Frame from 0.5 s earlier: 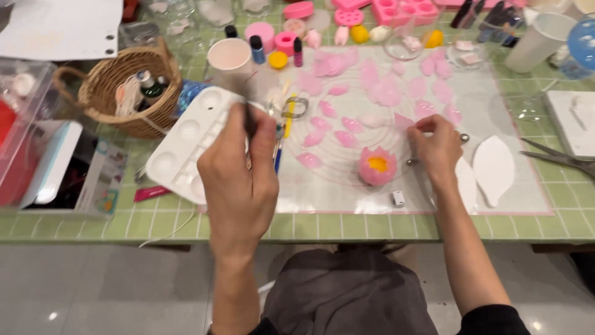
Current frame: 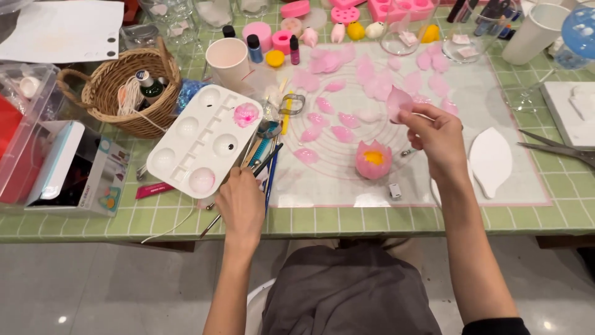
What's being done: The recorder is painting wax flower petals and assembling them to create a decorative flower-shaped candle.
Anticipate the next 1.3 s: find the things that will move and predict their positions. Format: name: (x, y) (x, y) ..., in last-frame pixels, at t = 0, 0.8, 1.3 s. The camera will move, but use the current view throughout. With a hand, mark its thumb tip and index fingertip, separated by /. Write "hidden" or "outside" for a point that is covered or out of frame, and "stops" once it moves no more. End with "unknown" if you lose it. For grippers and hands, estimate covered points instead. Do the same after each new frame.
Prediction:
pink wax petal: (399, 103) (372, 120) (370, 126)
black-handled paintbrush: (265, 163) (315, 90) (350, 97)
crumpled white tissue: hidden (335, 117) (355, 119)
left hand: (253, 181)/(248, 178) (331, 103)/(333, 93) (356, 113)/(352, 105)
right hand: (406, 114)/(403, 111) (381, 131)/(379, 122) (380, 132)/(380, 123)

